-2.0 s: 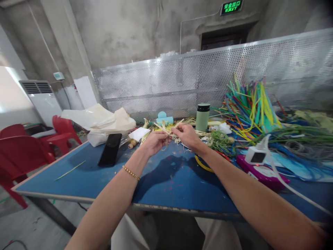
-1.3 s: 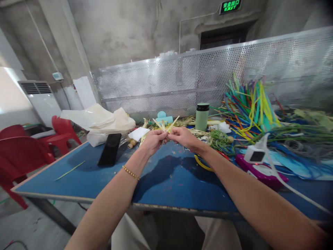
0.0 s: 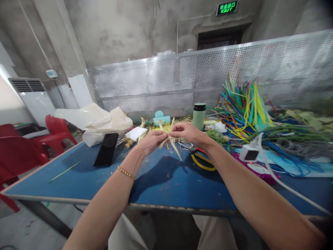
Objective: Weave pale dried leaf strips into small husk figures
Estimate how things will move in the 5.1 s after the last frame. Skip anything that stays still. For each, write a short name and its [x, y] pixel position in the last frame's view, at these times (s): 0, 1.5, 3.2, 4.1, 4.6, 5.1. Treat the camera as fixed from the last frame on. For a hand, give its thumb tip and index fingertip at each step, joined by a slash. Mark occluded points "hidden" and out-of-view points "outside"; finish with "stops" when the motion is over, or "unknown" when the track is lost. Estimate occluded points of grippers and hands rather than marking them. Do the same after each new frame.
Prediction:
pale woven husk figure with loose strips: [169, 135] [168, 134] [164, 132] stops
left hand: [172, 135]/[170, 140] [170, 131]/[171, 138] [165, 131]/[164, 132] [166, 131]/[162, 131] stops
right hand: [169, 135]/[173, 136] [168, 132]/[173, 133] [166, 134]/[167, 137] [164, 135]/[167, 139] [164, 133]/[165, 136] [163, 133]/[164, 135]

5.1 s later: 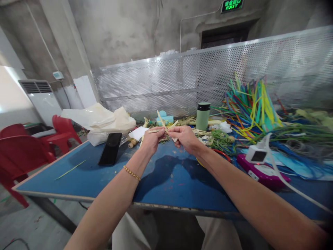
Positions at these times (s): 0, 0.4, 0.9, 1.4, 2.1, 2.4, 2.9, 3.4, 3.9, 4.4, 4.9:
left hand: [167, 130]/[166, 129] [167, 129]/[165, 128] [170, 129]/[171, 129] [170, 128]/[169, 130] [170, 128]/[170, 130] [173, 132]/[172, 132] [175, 132]/[173, 136] [175, 132]/[174, 134] [177, 140]/[175, 139] [175, 139]/[172, 141] [169, 133]/[167, 135]
right hand: [166, 133]/[167, 135] [165, 131]/[168, 135] [170, 125]/[175, 130] [169, 125]/[175, 131] [169, 124]/[175, 131] [182, 117]/[181, 122] [170, 128]/[172, 130] [171, 126]/[173, 130] [170, 132]/[172, 134] [171, 132]/[172, 136] [174, 125]/[173, 128]

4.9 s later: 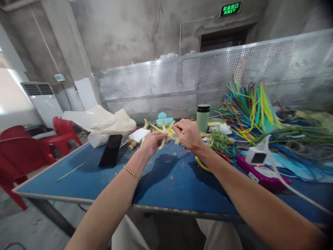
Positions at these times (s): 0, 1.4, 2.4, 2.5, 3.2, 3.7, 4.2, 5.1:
left hand: [169, 135]/[167, 137] [178, 141]/[175, 145] [171, 136]/[170, 135] [170, 136]/[169, 134] [169, 131]/[167, 133] [165, 133]/[162, 134] [167, 135]/[163, 135] [171, 133]/[168, 134]
right hand: [173, 127]/[173, 129] [173, 130]/[172, 129] [170, 133]/[170, 133] [169, 133]/[170, 134] [169, 133]/[167, 136] [169, 138]/[164, 140] [164, 141]/[164, 142] [169, 131]/[172, 133]

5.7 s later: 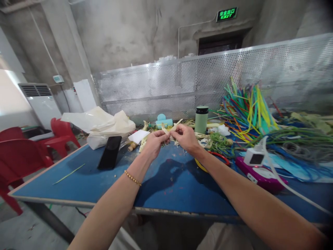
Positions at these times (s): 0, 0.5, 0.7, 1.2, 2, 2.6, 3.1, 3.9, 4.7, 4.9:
left hand: [172, 135]/[169, 137] [172, 135]/[168, 137] [171, 135]/[168, 137] [169, 134]/[165, 136] [168, 134]/[164, 137] [166, 133]/[163, 136] [173, 135]/[167, 139] [175, 136]/[170, 138] [166, 132]/[162, 133] [166, 132]/[163, 132]
right hand: [171, 131]/[176, 135] [170, 132]/[175, 136] [170, 132]/[174, 136] [170, 136]/[169, 139] [170, 136]/[169, 138] [169, 137]/[170, 141] [170, 141]/[170, 141] [171, 142]/[174, 140] [166, 133]/[168, 132] [167, 132]/[166, 133]

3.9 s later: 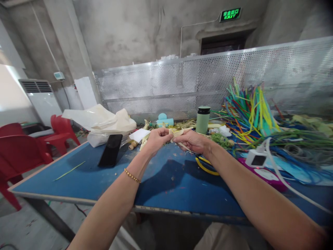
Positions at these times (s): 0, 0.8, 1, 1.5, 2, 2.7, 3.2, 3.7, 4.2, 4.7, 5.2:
pale woven husk figure with loose strips: [172, 136] [168, 131] [167, 131] [168, 132] [170, 134] [167, 132] [166, 131] [169, 132] [170, 133] stops
left hand: [177, 135]/[171, 137] [168, 131]/[164, 133] [168, 132]/[165, 132] [168, 132]/[166, 131] [170, 133]/[167, 133] [167, 132]/[164, 131] [168, 133]/[165, 134] [171, 134]/[166, 136] [174, 135]/[170, 138] [175, 136]/[172, 139] [175, 137]/[171, 141]
right hand: [173, 142]/[176, 139] [169, 132]/[170, 132] [169, 131]/[169, 132] [170, 132]/[169, 131] [175, 134]/[174, 135] [170, 131]/[168, 133] [171, 131]/[165, 133] [172, 132]/[170, 131] [172, 130]/[172, 132] stops

